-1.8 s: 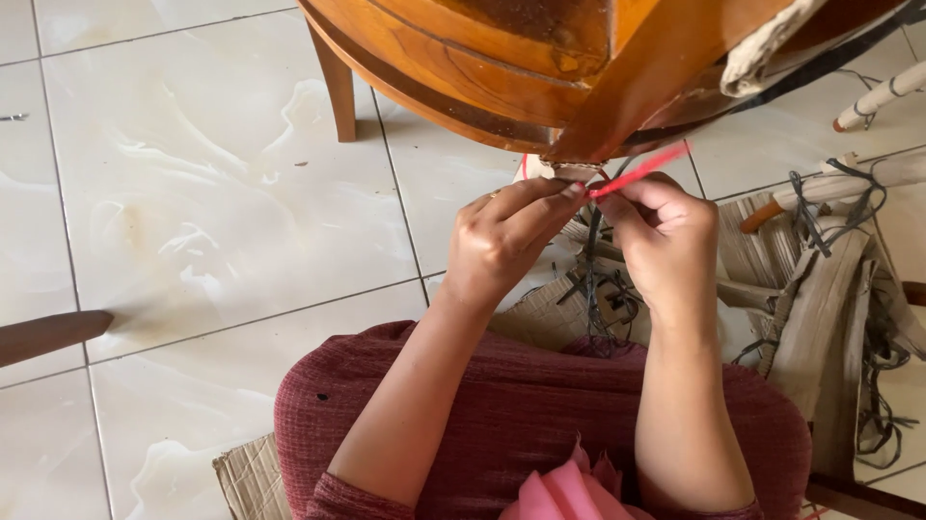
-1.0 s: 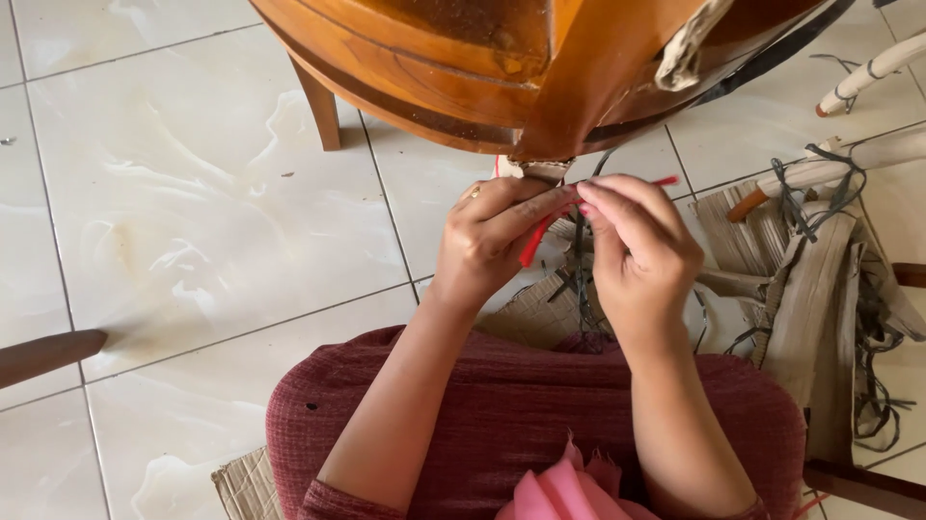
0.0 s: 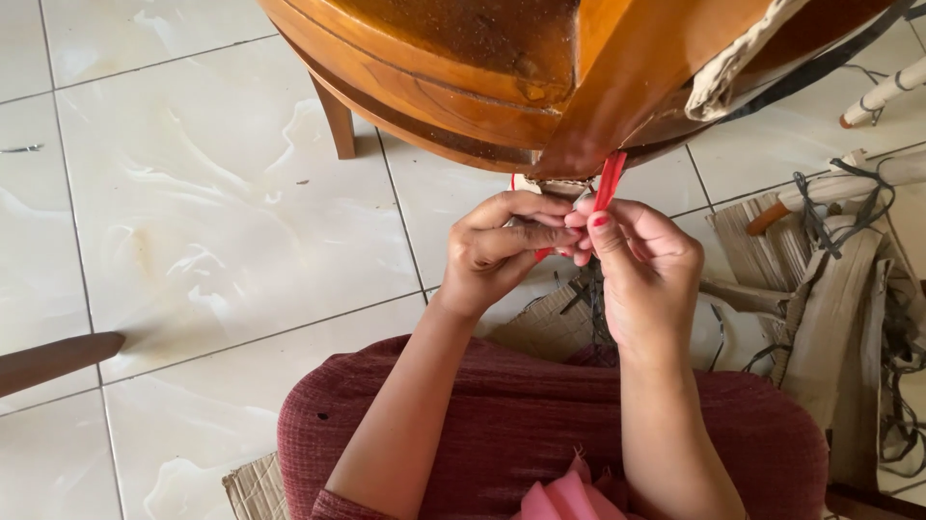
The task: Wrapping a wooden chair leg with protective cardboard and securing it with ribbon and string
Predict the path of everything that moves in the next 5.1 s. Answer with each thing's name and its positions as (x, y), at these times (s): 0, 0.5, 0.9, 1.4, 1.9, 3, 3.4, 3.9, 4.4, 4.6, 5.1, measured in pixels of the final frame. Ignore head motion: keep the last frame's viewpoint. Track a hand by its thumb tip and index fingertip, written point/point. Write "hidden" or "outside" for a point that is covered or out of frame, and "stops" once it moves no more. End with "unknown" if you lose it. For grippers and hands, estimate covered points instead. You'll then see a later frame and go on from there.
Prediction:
red plastic ribbon: (602, 195) (566, 223) (551, 210) (569, 199) (555, 221) (590, 221) (572, 229) (574, 187) (545, 194) (569, 192) (570, 208)
left hand: (570, 240)/(576, 235) (532, 227)/(552, 245) (502, 219)/(530, 240) (554, 216)/(571, 214) (527, 215)/(557, 229) (561, 209)/(574, 211) (566, 219)/(572, 218) (565, 213)/(560, 189) (549, 218)/(552, 213) (550, 212)/(544, 221) (573, 228)/(522, 202)
right hand: (592, 219)/(583, 200) (643, 219)/(622, 238) (637, 169)/(632, 181) (668, 204)/(638, 221) (584, 196)/(586, 198) (589, 259)/(571, 277) (585, 216)/(584, 217) (588, 215)/(577, 214) (586, 193)/(568, 197) (588, 196)/(572, 206) (558, 228)/(563, 224)

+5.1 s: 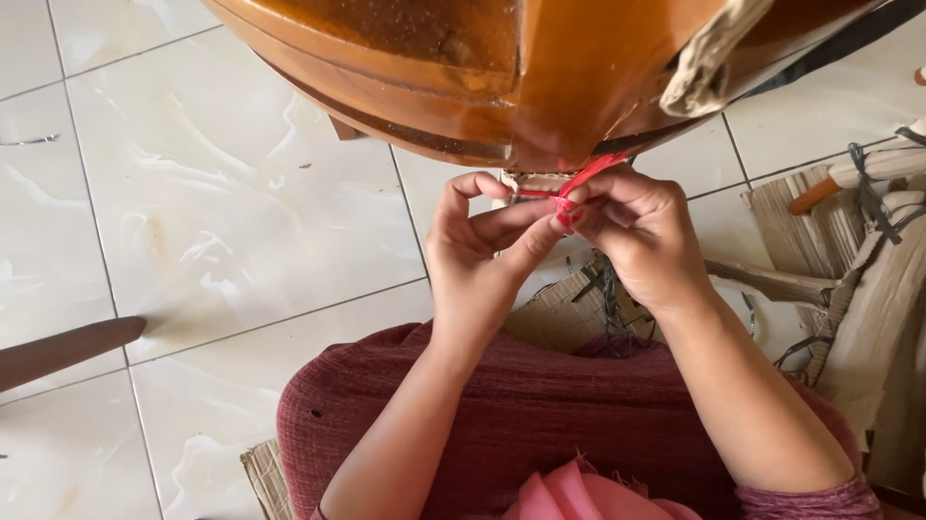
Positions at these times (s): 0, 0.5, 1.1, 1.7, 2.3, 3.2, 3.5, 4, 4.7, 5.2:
black plastic string: hidden hidden hidden (610, 304) (607, 321) (487, 185) (464, 226) (506, 254) (547, 274) (538, 256)
left hand: (566, 219)/(510, 189) (559, 217)/(484, 208) (514, 221)/(473, 234) (566, 310)/(582, 333) (568, 317)/(573, 344) (465, 162)/(485, 167) (411, 188)/(427, 191) (505, 282)/(503, 284) (529, 265)/(546, 270) (533, 285)/(542, 291)
right hand: (556, 216)/(562, 211) (554, 203)/(567, 213) (694, 138)/(709, 162) (637, 302)/(631, 300) (626, 320)/(626, 325) (522, 189)/(537, 212) (553, 208)/(572, 233) (564, 244)/(566, 242) (561, 259)/(546, 243) (538, 258)/(532, 251)

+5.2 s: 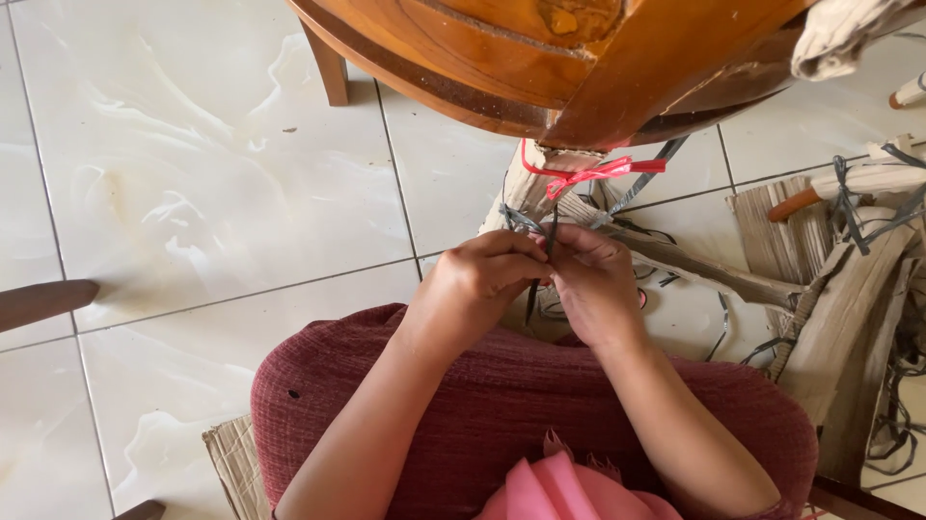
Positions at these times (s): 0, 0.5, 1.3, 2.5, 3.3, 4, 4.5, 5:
black plastic string: (544, 240) (549, 256) (534, 234) (540, 211) (551, 211) (550, 220) (545, 213) (546, 213)
left hand: (541, 269)/(549, 275) (542, 268)/(539, 263) (533, 241)/(536, 268) (538, 228)/(531, 222) (564, 218)/(553, 208) (567, 221)/(560, 218) (553, 227)/(550, 213) (554, 214)/(557, 222)
right hand: (540, 242)/(535, 235) (566, 241)/(552, 254) (608, 260)/(579, 283) (619, 161)/(621, 171) (570, 227)/(570, 230) (587, 215)/(592, 190) (549, 225)/(550, 211) (564, 215)/(561, 210)

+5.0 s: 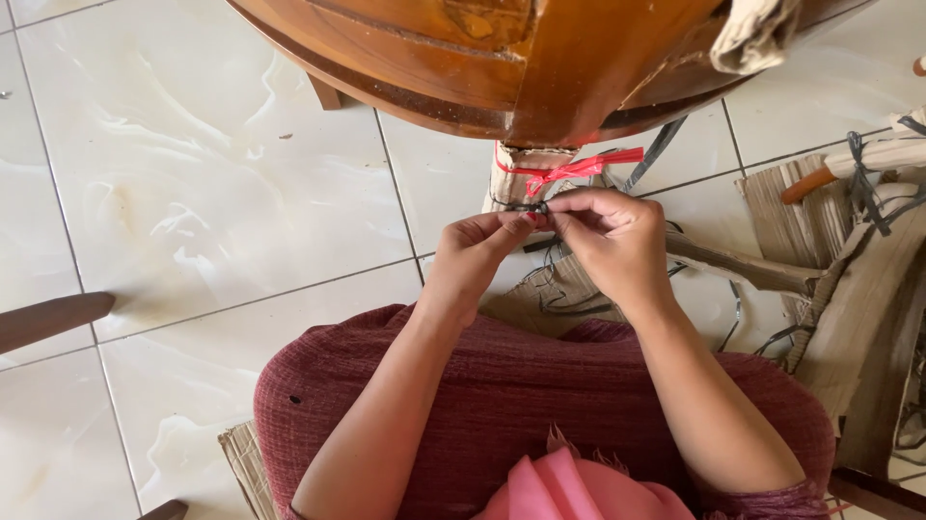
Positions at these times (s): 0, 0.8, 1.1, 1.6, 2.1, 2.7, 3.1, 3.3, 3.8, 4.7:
black plastic string: hidden hidden hidden hidden hidden (557, 281) (544, 278) (537, 297) (546, 323) (575, 258)
left hand: (541, 210)/(546, 217) (534, 222)/(542, 208) (534, 224)/(536, 216) (501, 229)/(503, 223) (504, 249)/(507, 241) (537, 383)/(526, 373) (525, 351)/(516, 356) (513, 302)/(502, 309) (593, 291)/(600, 258) (552, 257)/(561, 241)
right hand: (552, 210)/(548, 205) (553, 211)/(562, 190) (555, 217)/(563, 193) (575, 178)/(581, 186) (583, 155)/(584, 153) (569, 294)/(579, 296) (541, 296)/(557, 301) (549, 314)/(557, 324) (542, 368)/(545, 366) (596, 276)/(586, 273)

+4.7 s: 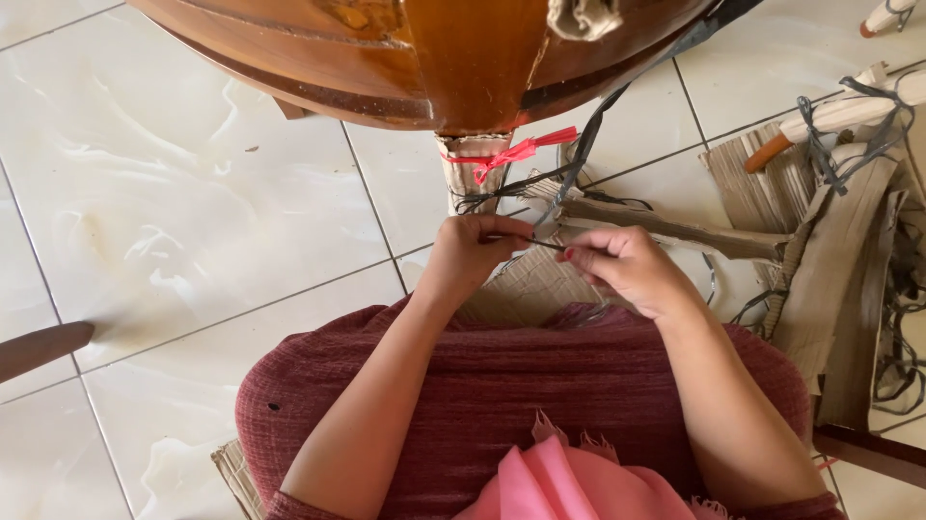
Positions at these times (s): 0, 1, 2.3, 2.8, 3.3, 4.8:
black plastic string: (546, 244) (452, 176) (502, 263) (488, 246) (477, 244) (493, 256)
left hand: (523, 245)/(530, 228) (438, 185)/(441, 176) (497, 253)/(508, 260) (479, 250)/(496, 234) (469, 234)/(476, 220) (493, 268)/(503, 267)
right hand: (568, 260)/(558, 258) (530, 186)/(540, 186) (503, 255)/(488, 236) (489, 247)/(487, 240) (489, 252)/(488, 255) (507, 257)/(499, 252)

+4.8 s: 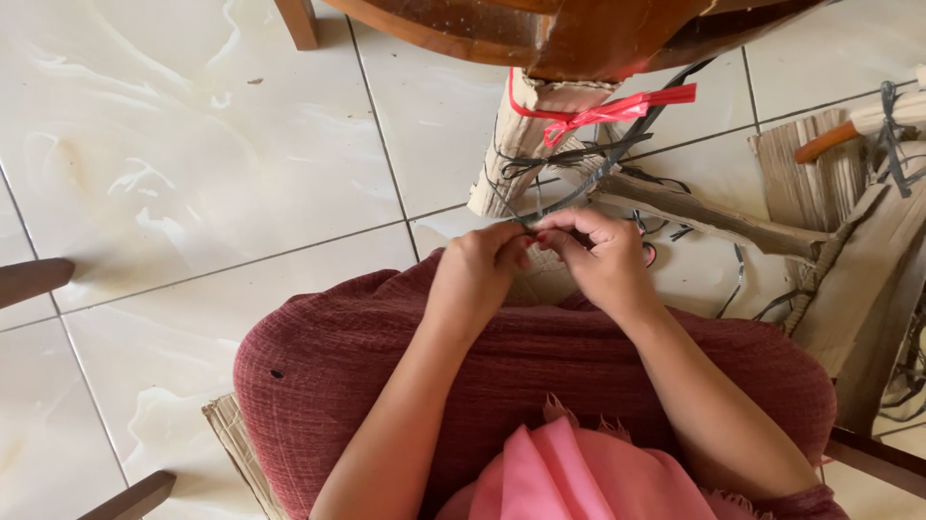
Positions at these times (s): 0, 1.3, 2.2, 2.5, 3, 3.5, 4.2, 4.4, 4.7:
black plastic string: (527, 228) (536, 206) (540, 199) (540, 196) (533, 193) (533, 192) stops
left hand: (525, 242)/(534, 242) (536, 181)/(540, 188) (536, 185)/(535, 190) (543, 189)/(539, 193) (538, 197)/(531, 193) (531, 199)/(527, 189) (528, 195)/(523, 192) stops
right hand: (543, 231)/(536, 225) (574, 160)/(560, 155) (553, 200)/(540, 220) (554, 191)/(555, 198) (533, 181)/(543, 178) (542, 187)/(542, 176) (543, 188)/(539, 189) (530, 212)/(536, 197) (566, 184)/(558, 185)

